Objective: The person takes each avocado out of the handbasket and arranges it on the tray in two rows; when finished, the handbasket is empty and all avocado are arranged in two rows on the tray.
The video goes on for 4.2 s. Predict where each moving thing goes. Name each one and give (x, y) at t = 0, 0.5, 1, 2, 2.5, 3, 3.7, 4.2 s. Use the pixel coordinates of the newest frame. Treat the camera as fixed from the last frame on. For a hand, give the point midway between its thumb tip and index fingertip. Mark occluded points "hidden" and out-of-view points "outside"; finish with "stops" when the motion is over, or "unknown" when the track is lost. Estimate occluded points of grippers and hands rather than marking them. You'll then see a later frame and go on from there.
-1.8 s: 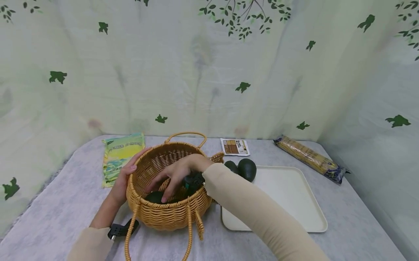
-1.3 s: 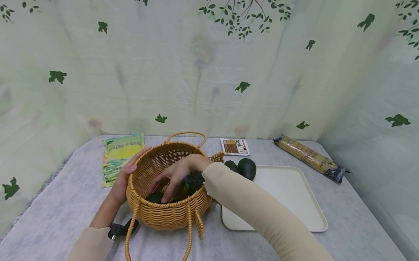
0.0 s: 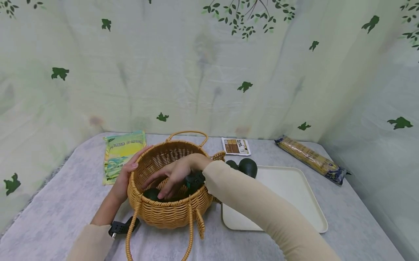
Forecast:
dark green avocado: (152, 195) (149, 193) (149, 192) (150, 183) (164, 172) (171, 172) (175, 173) (180, 172)
right hand: (146, 192) (143, 191) (143, 191) (141, 178) (153, 167) (161, 165) (167, 165) (174, 166)

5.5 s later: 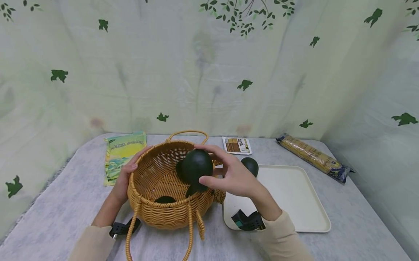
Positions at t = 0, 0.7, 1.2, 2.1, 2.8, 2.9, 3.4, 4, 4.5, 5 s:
dark green avocado: (198, 169) (215, 158) (223, 155) (236, 156) (241, 160) (243, 160) (255, 157) (267, 158) (269, 164) (267, 170)
right hand: (191, 162) (209, 152) (217, 148) (229, 150) (233, 154) (236, 153) (248, 150) (261, 150) (261, 157) (259, 162)

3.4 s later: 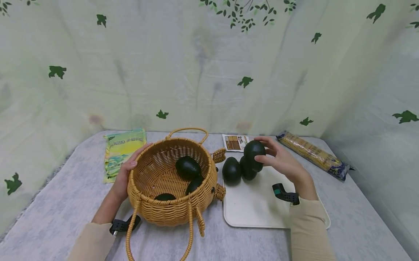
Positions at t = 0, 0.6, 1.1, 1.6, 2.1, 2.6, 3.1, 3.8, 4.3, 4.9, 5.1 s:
dark green avocado: (255, 155) (268, 156) (269, 162) (267, 168) stops
right hand: (248, 148) (261, 148) (261, 155) (259, 160) (258, 160) (258, 160) (258, 160) (256, 160) (256, 158) (255, 153) (253, 151)

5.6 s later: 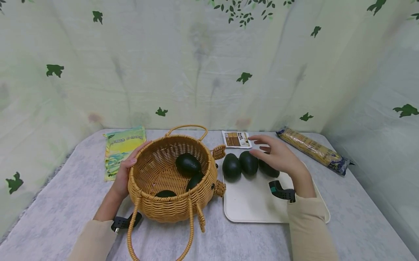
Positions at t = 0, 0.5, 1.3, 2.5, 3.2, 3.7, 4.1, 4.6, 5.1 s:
right hand: (243, 145) (219, 150) (196, 153) (162, 165) (152, 183) (153, 188) (156, 188) (152, 190) (153, 196)

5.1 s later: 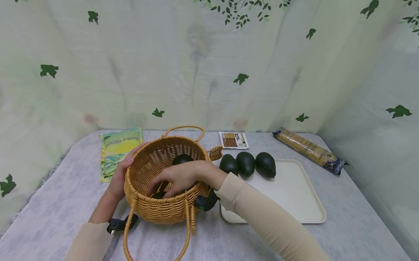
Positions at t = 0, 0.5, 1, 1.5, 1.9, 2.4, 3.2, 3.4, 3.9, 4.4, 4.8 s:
dark green avocado: (160, 196) (160, 196) (162, 195) (163, 195) (164, 194) (163, 193) (153, 184) (153, 181) stops
right hand: (149, 198) (147, 199) (152, 204) (151, 204) (152, 205) (153, 203) (142, 185) stops

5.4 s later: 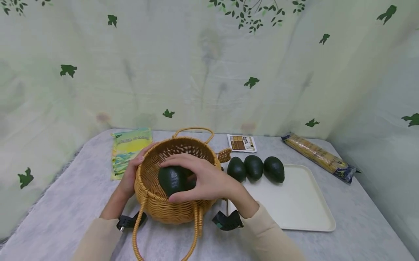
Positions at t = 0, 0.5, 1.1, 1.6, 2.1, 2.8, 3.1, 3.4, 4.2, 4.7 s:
dark green avocado: (174, 180) (175, 179) (182, 178) (190, 173) (198, 167) (225, 152) (245, 149) (250, 155) (244, 184) (242, 197)
right hand: (159, 183) (162, 182) (170, 179) (179, 174) (188, 169) (216, 154) (235, 149) (239, 155) (234, 185) (231, 196)

